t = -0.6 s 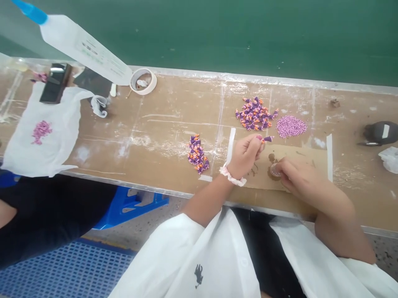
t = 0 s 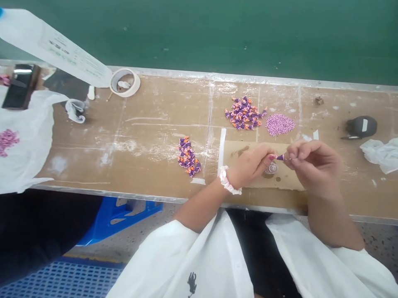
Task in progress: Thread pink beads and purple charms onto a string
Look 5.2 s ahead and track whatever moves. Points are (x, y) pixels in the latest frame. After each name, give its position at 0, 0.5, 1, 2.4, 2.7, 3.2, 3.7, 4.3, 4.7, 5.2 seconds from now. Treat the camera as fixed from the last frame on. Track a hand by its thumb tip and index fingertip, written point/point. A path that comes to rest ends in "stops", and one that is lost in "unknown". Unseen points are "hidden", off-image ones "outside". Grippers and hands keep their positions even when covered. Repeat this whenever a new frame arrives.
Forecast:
purple cone-shaped charm: (280, 157) (275, 160) (276, 163) (279, 167) (276, 164) (274, 164) (275, 167) stops
left hand: (275, 157)/(270, 163) (276, 155)/(270, 162) (279, 157)/(269, 170) (281, 162)/(272, 173) (277, 157)/(271, 171) (275, 155)/(265, 170) (276, 158)/(267, 172) (280, 163)/(269, 175) (280, 165)/(269, 175) (281, 167)/(268, 176)
right hand: (290, 159)/(300, 161) (282, 163)/(292, 164) (280, 167)/(288, 166) (283, 169)/(293, 172) (299, 158)/(301, 156) (278, 169)/(279, 160) (276, 169)/(276, 164) (278, 170)/(279, 170) (280, 173)/(280, 171) (280, 173)/(279, 173)

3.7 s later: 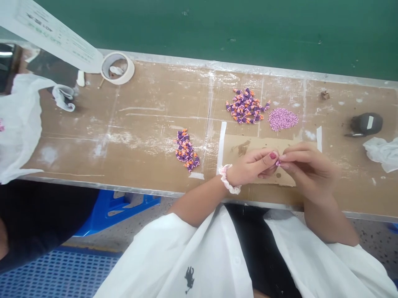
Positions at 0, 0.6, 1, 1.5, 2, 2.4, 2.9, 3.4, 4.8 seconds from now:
left hand: (280, 154)/(269, 169) (284, 159)/(270, 171) (284, 161)/(271, 171) (284, 163)/(269, 172) (284, 163)/(270, 173) (283, 169)/(273, 176) (260, 117)/(247, 102) (292, 163)/(293, 159) (298, 178)/(293, 174)
right hand: (278, 165)/(279, 160) (281, 167)/(283, 166) (282, 170)/(283, 168) (282, 170)/(282, 170) (283, 169)/(280, 171) (301, 159)/(307, 155) (323, 160)/(327, 152) (297, 159)/(309, 159) (292, 176)/(311, 183)

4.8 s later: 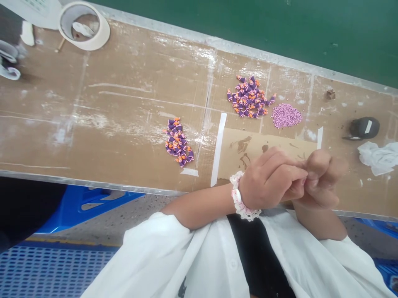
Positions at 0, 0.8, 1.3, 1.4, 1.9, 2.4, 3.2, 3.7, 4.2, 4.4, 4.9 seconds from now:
left hand: (313, 185)/(306, 181) (306, 176)/(308, 178) (316, 179)/(311, 177) (314, 178)/(309, 180) (311, 179)/(305, 184) (303, 174)/(298, 177) (315, 181)/(312, 181) (307, 176)/(299, 181) (313, 182)/(309, 177) (313, 180)/(309, 178) (314, 181)/(306, 181)
right hand: (303, 181)/(320, 189) (305, 180)/(320, 186) (314, 182)/(331, 184) (311, 185)/(327, 188) (306, 187)/(323, 190) (309, 190)/(323, 188) (318, 183)/(336, 180) (309, 183)/(330, 184) (317, 179)/(332, 177) (318, 180)/(331, 178) (318, 183)/(327, 177)

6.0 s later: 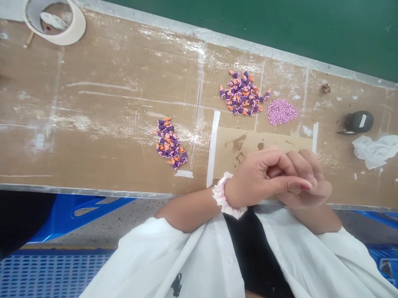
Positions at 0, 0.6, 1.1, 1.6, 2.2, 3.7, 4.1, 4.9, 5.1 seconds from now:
left hand: (318, 194)/(289, 184) (316, 191)/(307, 182) (312, 185)/(307, 183) (308, 186)/(297, 184) (303, 182)/(300, 187) (309, 185)/(298, 191) (326, 196)/(307, 194) (339, 216)/(313, 209) (331, 215)/(308, 209)
right hand: (307, 187)/(316, 178) (317, 183)/(328, 184) (305, 189)/(326, 194) (300, 180)/(313, 190) (299, 190)/(321, 191) (309, 189)/(322, 187) (321, 190)/(332, 180) (334, 212)/(343, 197) (336, 216)/(346, 202)

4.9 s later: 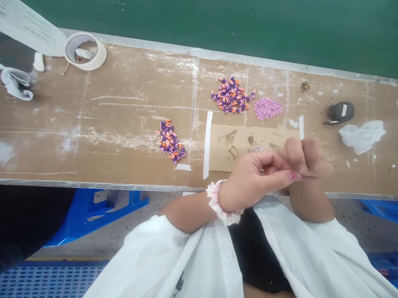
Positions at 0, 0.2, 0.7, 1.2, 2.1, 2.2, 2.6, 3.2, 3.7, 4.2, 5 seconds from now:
left hand: (303, 177)/(286, 179) (300, 180)/(283, 180) (302, 177)/(285, 181) (328, 179)/(297, 177) (312, 165)/(291, 166) (313, 165)/(296, 167) (318, 169)/(296, 173) (305, 157)/(295, 177) (316, 167)/(314, 168) (308, 163)/(307, 168) (305, 161)/(304, 166)
right hand: (300, 176)/(313, 167) (301, 178)/(316, 171) (304, 180)/(312, 168) (313, 175)/(318, 166) (298, 159)/(308, 157) (300, 161)/(311, 157) (304, 166)/(315, 164) (310, 161)/(320, 160) (309, 163)/(318, 162) (302, 164)/(321, 167) (303, 160)/(316, 165)

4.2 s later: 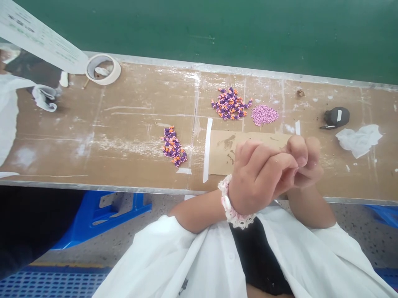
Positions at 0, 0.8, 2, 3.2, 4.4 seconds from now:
left hand: (296, 165)/(294, 168) (293, 163)/(292, 167) (280, 162)/(284, 169) (291, 153)/(293, 160) (294, 169)/(300, 176)
right hand: (292, 166)/(311, 169) (292, 162)/(307, 167) (286, 162)/(301, 174) (294, 157)/(313, 163) (306, 141)/(321, 144)

